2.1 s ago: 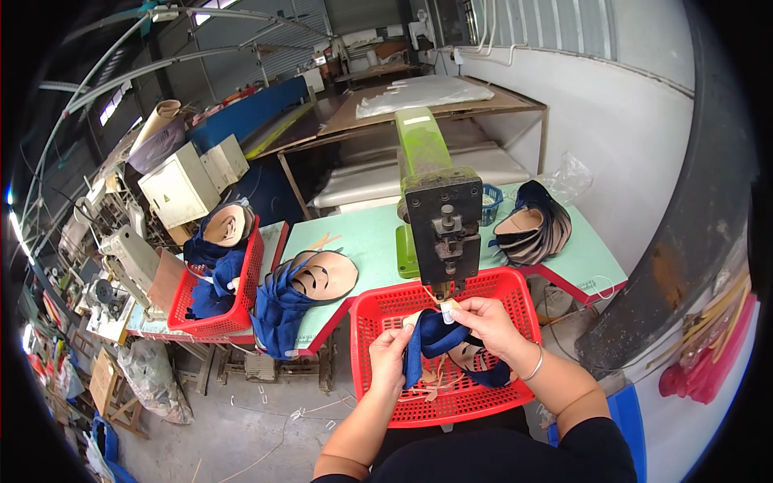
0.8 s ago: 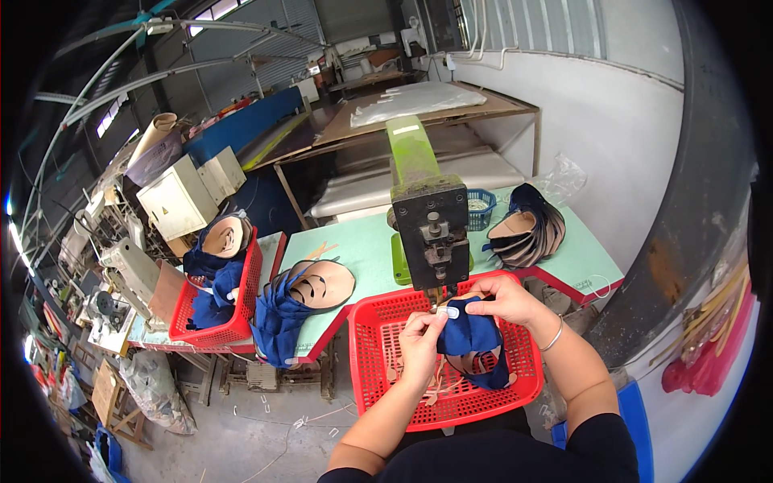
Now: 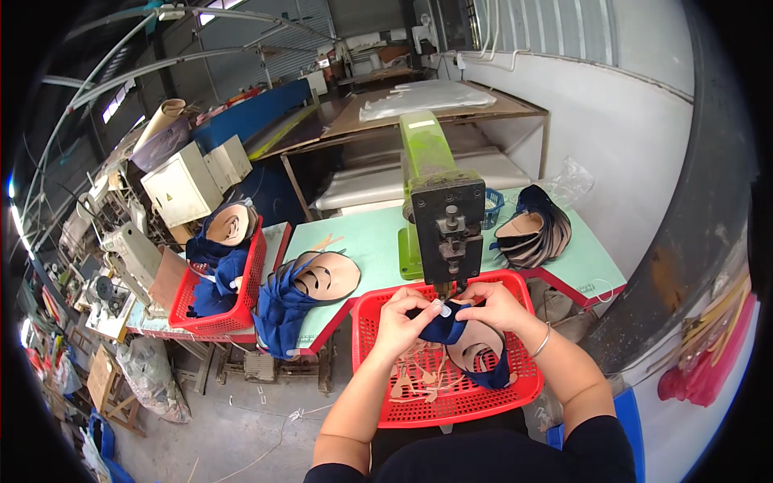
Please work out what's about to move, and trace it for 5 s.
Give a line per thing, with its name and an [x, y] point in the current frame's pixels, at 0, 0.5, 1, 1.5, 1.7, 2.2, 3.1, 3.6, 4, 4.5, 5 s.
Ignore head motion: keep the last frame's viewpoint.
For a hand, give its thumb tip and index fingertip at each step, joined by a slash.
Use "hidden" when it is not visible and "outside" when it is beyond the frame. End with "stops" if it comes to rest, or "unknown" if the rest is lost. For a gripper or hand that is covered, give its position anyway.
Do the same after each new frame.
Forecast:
navy satin shoe upper with beige lining: [444, 326] [465, 333] [459, 333] [455, 330] [451, 329] [420, 326] [440, 348] [447, 348] [446, 339] [439, 351] [445, 361]
left hand: [439, 310]/[434, 308] [444, 317]/[445, 318] [440, 313]/[440, 315] [422, 317]/[423, 320] [415, 323]/[415, 322] [419, 355]/[420, 358] [431, 355]/[424, 342] [433, 358]/[436, 356] [424, 351]/[430, 346] [425, 351]/[424, 350] [436, 356]/[438, 350]
right hand: [459, 318]/[462, 307] [464, 306]/[464, 299] [477, 318]/[474, 312] [462, 312]/[463, 305] [453, 317]/[456, 302] [457, 347]/[461, 344] [451, 350]/[453, 343] [448, 354]/[447, 350] [439, 378]/[436, 367] [450, 350]/[450, 339] [463, 354]/[458, 347]

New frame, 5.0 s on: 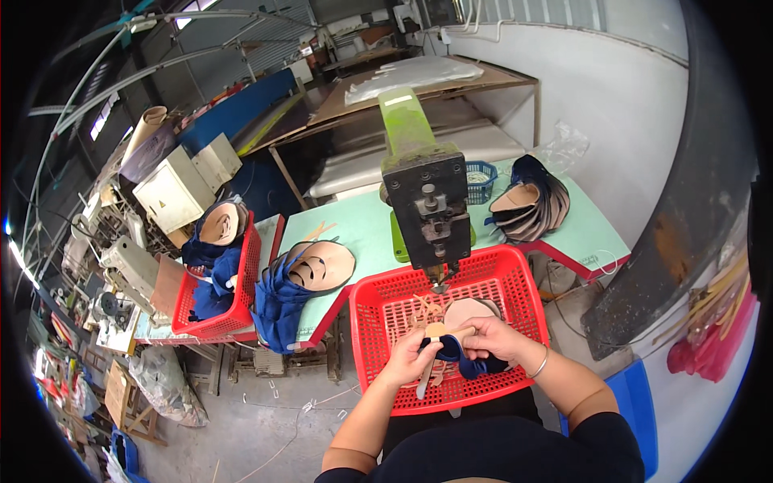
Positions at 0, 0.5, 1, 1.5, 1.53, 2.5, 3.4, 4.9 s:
navy satin shoe upper with beige lining: [447, 344] [466, 315] [473, 313] [476, 304] [475, 304] [459, 303] [429, 316] [361, 287]
left hand: [437, 340]/[439, 334] [449, 297]/[449, 304] [446, 294]/[448, 300] [441, 298]/[444, 300] [441, 298]/[443, 300] [434, 306]/[422, 275] [412, 343]/[375, 315] [328, 276]/[329, 270]
right hand: [465, 336]/[460, 328] [485, 303]/[473, 298] [489, 294]/[476, 291] [480, 279]/[472, 280] [479, 279]/[471, 281] [468, 291]/[460, 286] [454, 328]/[450, 327] [461, 354]/[450, 358]

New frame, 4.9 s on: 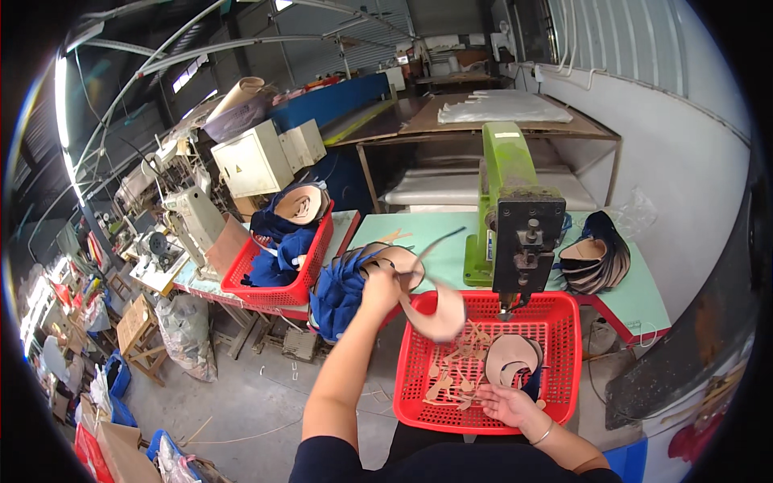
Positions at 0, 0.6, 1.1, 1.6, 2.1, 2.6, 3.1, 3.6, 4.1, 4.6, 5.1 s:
navy satin shoe upper with beige lining: [425, 299] [401, 267] stops
navy satin shoe upper with beige lining: [515, 363] [530, 356] [526, 354] [524, 354] [516, 353] [523, 357] [543, 328] [537, 314] [519, 319] [489, 313] [478, 306]
left hand: [395, 281]/[396, 276] [434, 296]/[433, 277] [490, 385]/[496, 380] [464, 387]/[457, 370] [478, 377]/[477, 365] [493, 363]/[493, 357] [513, 329]/[508, 334] [499, 327]/[492, 333] [473, 325]/[465, 332] [473, 302]/[465, 306] [476, 287]/[470, 289]
right hand: [496, 386]/[484, 387] [517, 400]/[523, 387] [521, 395]/[532, 373] [491, 382]/[491, 380] [500, 349]/[498, 347] [520, 340]/[511, 342] [546, 313]/[539, 315] [534, 304]/[532, 310] [511, 312]/[510, 307] [516, 314]/[515, 314] [508, 321]/[506, 327]

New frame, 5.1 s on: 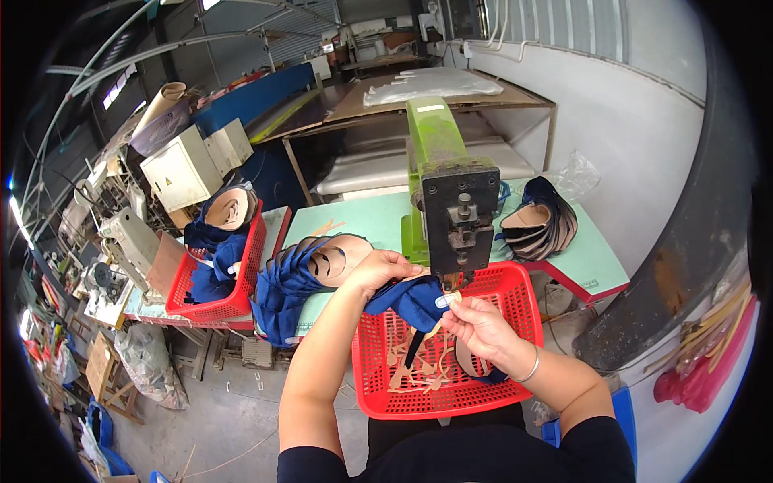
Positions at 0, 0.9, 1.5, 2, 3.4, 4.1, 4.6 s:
navy satin shoe upper with beige lining: [411, 299] [434, 329] [467, 327] [475, 323] [461, 324] [469, 322] [455, 324]
left hand: [416, 269]/[411, 273] [406, 318]/[404, 324] [444, 306]/[441, 304] [456, 303]/[456, 306] [440, 305]/[437, 309] [445, 301]/[445, 305] [421, 308]/[421, 311]
right hand: [456, 301]/[455, 307] [458, 306]/[451, 307] [458, 302]/[458, 300] [478, 303]/[480, 299] [465, 303]/[464, 289] [480, 298]/[479, 299] [457, 305]/[457, 295]

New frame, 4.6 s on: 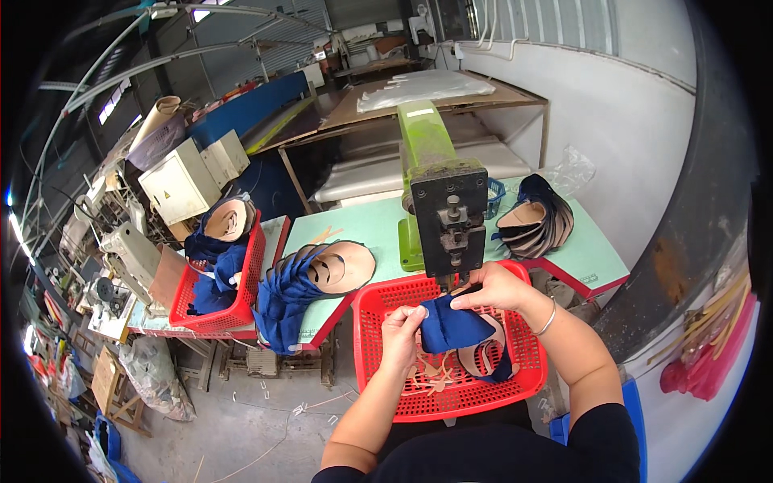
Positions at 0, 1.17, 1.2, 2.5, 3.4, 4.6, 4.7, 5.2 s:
navy satin shoe upper with beige lining: [454, 325] [457, 352] [452, 347] [475, 323] [487, 305] [478, 309] [477, 308] [467, 311]
left hand: [420, 310]/[420, 313] [440, 341]/[439, 339] [438, 337]/[437, 337] [456, 304]/[448, 310] [451, 305]/[449, 309] [443, 311]/[437, 292] [443, 312]/[436, 292] [436, 315]/[430, 292]
right hand: [455, 306]/[455, 296] [464, 345]/[460, 330] [464, 343]/[462, 328] [493, 311]/[487, 312] [494, 288]/[494, 288] [481, 289]/[479, 289] [480, 290]/[478, 289] [473, 294]/[471, 291]

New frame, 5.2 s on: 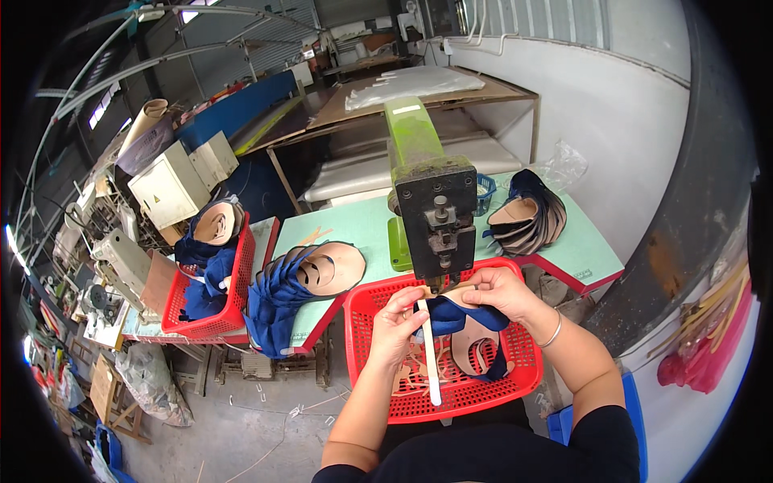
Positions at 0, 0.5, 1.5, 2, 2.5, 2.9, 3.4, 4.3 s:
navy satin shoe upper with beige lining: [459, 313] [438, 320] [412, 352] [324, 267] stops
navy satin shoe upper with beige lining: [481, 353] [481, 353] [481, 353] [474, 347] [454, 325] [444, 327] [435, 341] [469, 321]
left hand: [428, 316]/[421, 292] [404, 329]/[394, 309] [376, 316]/[381, 305] [314, 264]/[305, 242] [468, 368]/[463, 357] [440, 355]/[432, 339] [448, 358]/[446, 346] [455, 313]/[446, 316]
right hand: [465, 294]/[463, 291] [437, 309]/[445, 280] [444, 354]/[435, 358] [494, 343]/[500, 332] [451, 353]/[458, 329] [456, 355]/[453, 349] [463, 328]/[464, 327] [481, 284]/[477, 283]

